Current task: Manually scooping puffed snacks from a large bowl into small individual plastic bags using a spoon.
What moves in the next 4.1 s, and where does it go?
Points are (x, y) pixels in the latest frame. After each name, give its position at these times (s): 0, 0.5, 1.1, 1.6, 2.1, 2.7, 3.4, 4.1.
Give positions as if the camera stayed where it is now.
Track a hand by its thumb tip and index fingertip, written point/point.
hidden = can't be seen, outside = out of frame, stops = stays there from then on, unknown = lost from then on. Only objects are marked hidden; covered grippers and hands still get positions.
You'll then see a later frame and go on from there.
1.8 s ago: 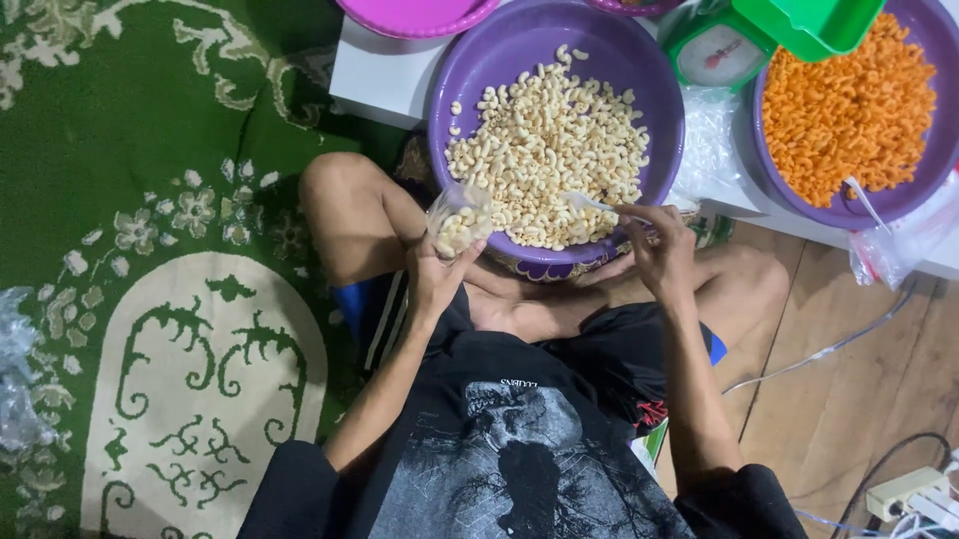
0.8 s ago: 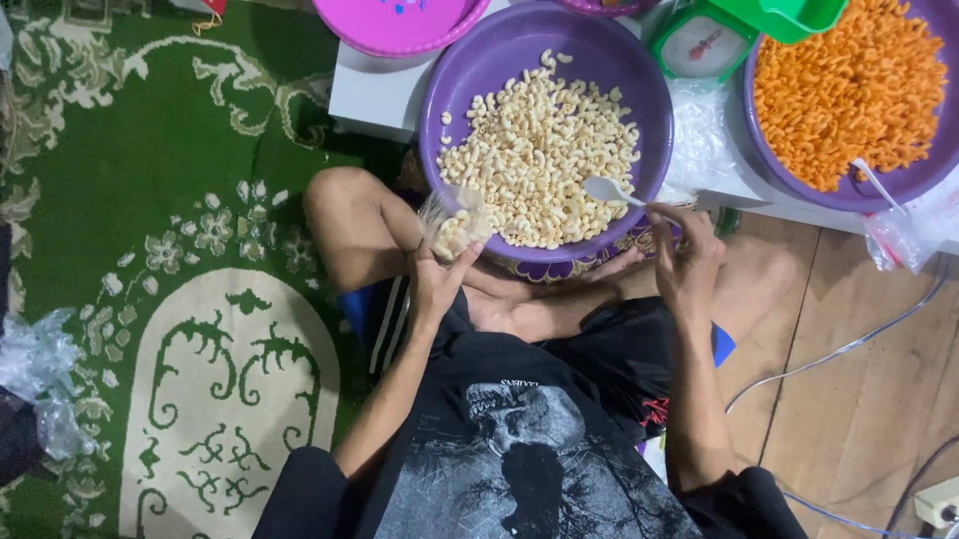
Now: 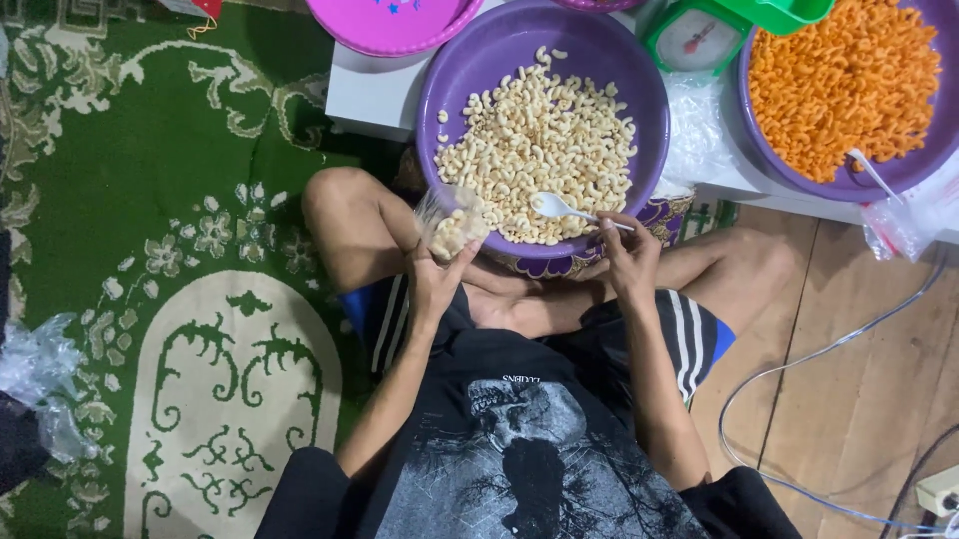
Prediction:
small clear plastic bag of puffed snacks: (451, 225) (451, 227) (455, 226) (536, 253) (549, 259) (393, 207) (384, 214) (381, 210)
white plastic spoon: (572, 213) (583, 220) (588, 222) (628, 240) (604, 273) (602, 199) (501, 182) (501, 169)
left hand: (482, 246)/(448, 222) (485, 248)/(452, 223) (485, 249)/(451, 223) (531, 286)/(526, 242) (550, 294)/(544, 250) (424, 218)/(398, 213) (412, 220)/(379, 212) (409, 216)/(383, 213)
right hand: (605, 225)/(600, 214) (618, 228)/(611, 219) (625, 233)/(623, 223) (675, 255)/(677, 242) (645, 292)/(628, 288) (628, 218)/(618, 208) (530, 208)/(518, 194) (530, 197)/(516, 183)

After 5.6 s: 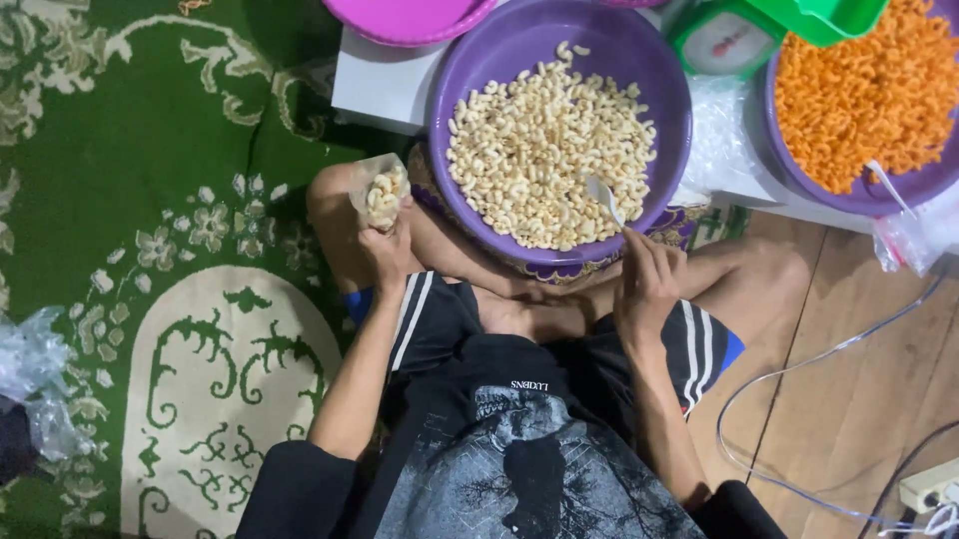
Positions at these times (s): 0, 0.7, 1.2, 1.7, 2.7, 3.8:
white plastic spoon: (610, 205) (591, 193) (660, 200) (613, 210) (642, 200) (647, 198)
right hand: (627, 246)/(622, 225) (606, 224)/(602, 210) (678, 239)/(675, 221) (625, 243)/(624, 226) (677, 220)/(663, 206) (682, 212)/(672, 201)

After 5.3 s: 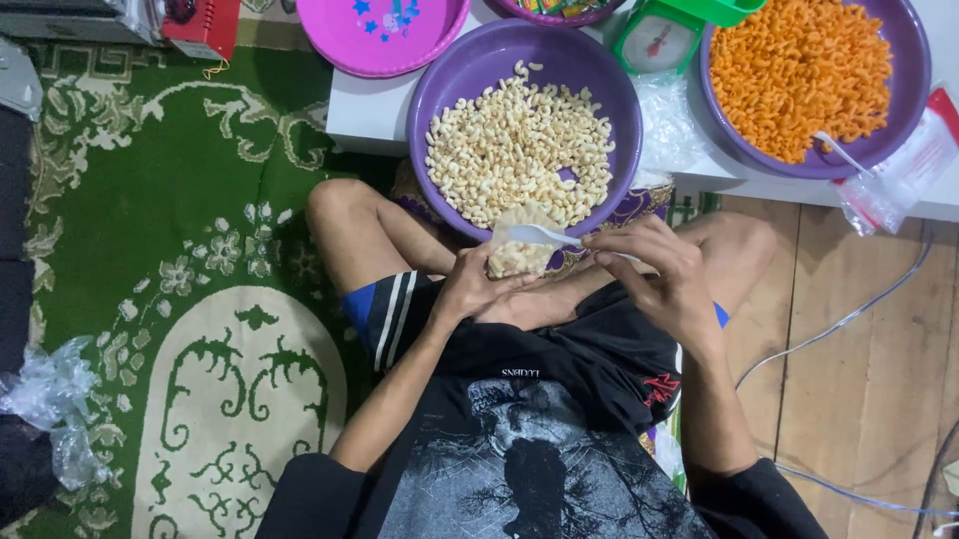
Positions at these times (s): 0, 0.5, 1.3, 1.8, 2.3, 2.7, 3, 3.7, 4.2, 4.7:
small clear plastic bag of puffed snacks: (520, 244) (522, 251) (398, 237) (401, 232) (476, 241) (508, 253) (511, 250) (399, 226) (395, 236) (397, 237)
white plastic spoon: (551, 237) (538, 259) (589, 182) (586, 182) (597, 193) (561, 232) (546, 241) (613, 191) (565, 171) (549, 183)
left hand: (536, 282)/(515, 251) (537, 288)/(515, 250) (425, 249)/(395, 241) (430, 243)/(398, 237) (489, 271)/(465, 238) (517, 284)/(500, 247) (517, 283)/(500, 248) (431, 240)/(399, 226) (426, 242)/(395, 237) (428, 241)/(395, 236)
right hand: (597, 256)/(586, 247) (576, 266)/(565, 261) (613, 191)/(605, 183) (619, 191)/(608, 183) (643, 198)/(632, 191) (608, 245)/(599, 235) (588, 258)/(577, 253) (635, 208)/(628, 199) (586, 199)/(577, 182) (565, 216)/(558, 199)

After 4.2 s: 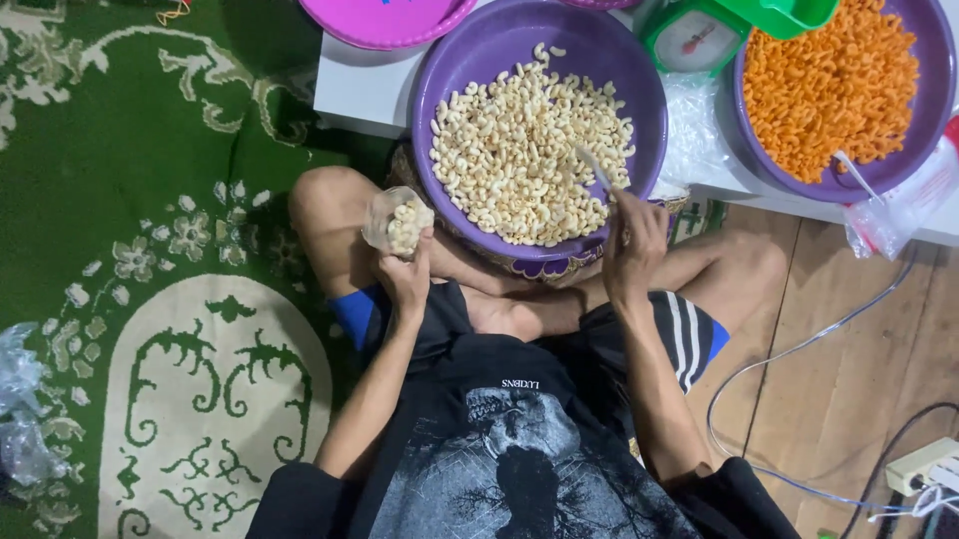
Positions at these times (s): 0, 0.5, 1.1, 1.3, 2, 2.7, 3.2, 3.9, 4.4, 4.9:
small clear plastic bag of puffed snacks: (399, 223) (401, 224) (402, 225) (399, 222) (399, 220) (504, 241) (547, 257) (536, 256) (517, 246) (401, 221)
white plastic spoon: (599, 174) (580, 186) (618, 198) (622, 203) (617, 206) (645, 206) (591, 269) (562, 270) (580, 230) (602, 169)
left hand: (434, 232)/(399, 223) (436, 232)/(399, 223) (437, 234)/(401, 224) (435, 234)/(399, 223) (434, 233)/(398, 223) (516, 272)/(496, 233) (554, 296)/(545, 253) (542, 294)/(533, 251) (530, 283)/(513, 247) (436, 231)/(409, 222)
right hand: (618, 207)/(611, 188) (593, 224)/(589, 206) (643, 220)/(636, 213) (641, 217)/(633, 209) (646, 225)/(639, 216) (692, 230)/(683, 220) (647, 296)/(625, 290) (613, 285)/(596, 283) (650, 256)/(633, 261) (632, 198)/(619, 183)

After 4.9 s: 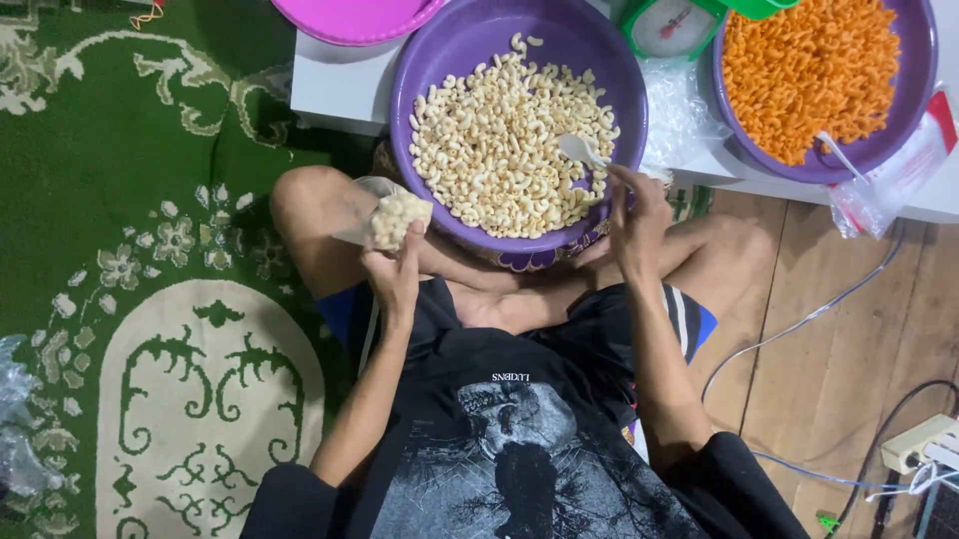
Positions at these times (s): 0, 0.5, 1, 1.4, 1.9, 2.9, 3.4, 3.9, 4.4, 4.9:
small clear plastic bag of puffed snacks: (390, 217) (394, 222) (397, 227) (426, 225) (433, 229) (436, 227) (510, 246) (514, 255) (515, 257) (413, 209)
white plastic spoon: (590, 157) (571, 149) (557, 167) (545, 197) (628, 185) (609, 183) (620, 215) (556, 262) (556, 264) (608, 170)
left hand: (425, 226)/(398, 218) (431, 235)/(401, 222) (436, 241)/(404, 224) (465, 244)/(429, 223) (470, 250)/(433, 226) (474, 249)/(437, 225) (514, 280)/(495, 232) (515, 290)/(507, 244) (521, 292)/(508, 241) (459, 228)/(424, 206)
right hand: (622, 185)/(609, 171) (592, 179)/(581, 161) (576, 205)/(569, 192) (568, 228)/(562, 212) (647, 212)/(641, 199) (640, 203)/(632, 191) (668, 225)/(660, 217) (611, 280)/(594, 274) (602, 276)/(588, 273) (643, 187)/(631, 181)

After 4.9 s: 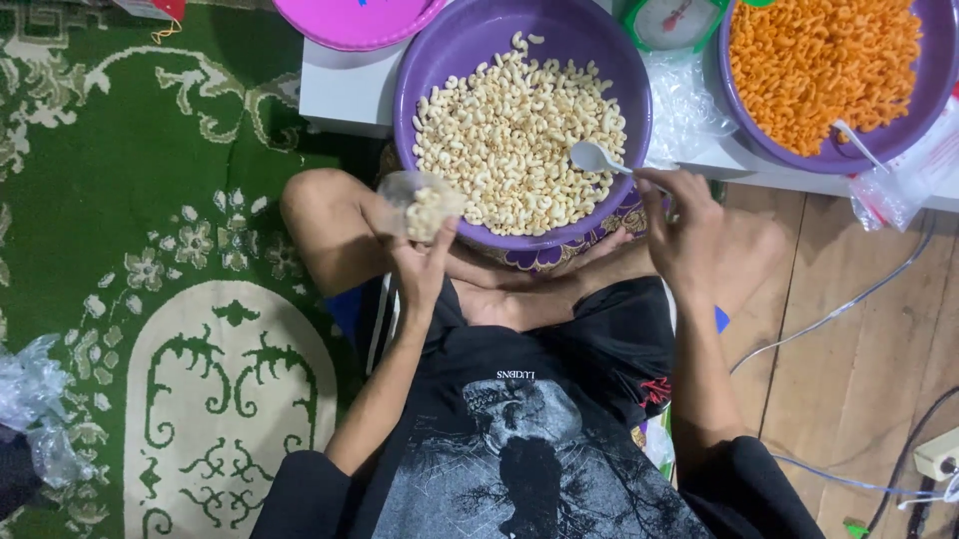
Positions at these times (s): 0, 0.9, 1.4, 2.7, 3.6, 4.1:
small clear plastic bag of puffed snacks: (420, 207) (411, 214) (418, 216) (514, 247) (396, 221) (405, 223)
white plastic spoon: (610, 165) (591, 167) (598, 170) (538, 255) (593, 170) (571, 165)
left hand: (465, 225)/(431, 204) (454, 231)/(419, 213) (458, 232)/(420, 211) (526, 286)/(501, 255) (434, 234)/(404, 222) (445, 236)/(414, 218)
right hand: (645, 182)/(634, 175) (627, 181)/(617, 169) (637, 188)/(629, 176) (580, 276)/(562, 267) (619, 191)/(606, 179) (602, 177)/(590, 171)

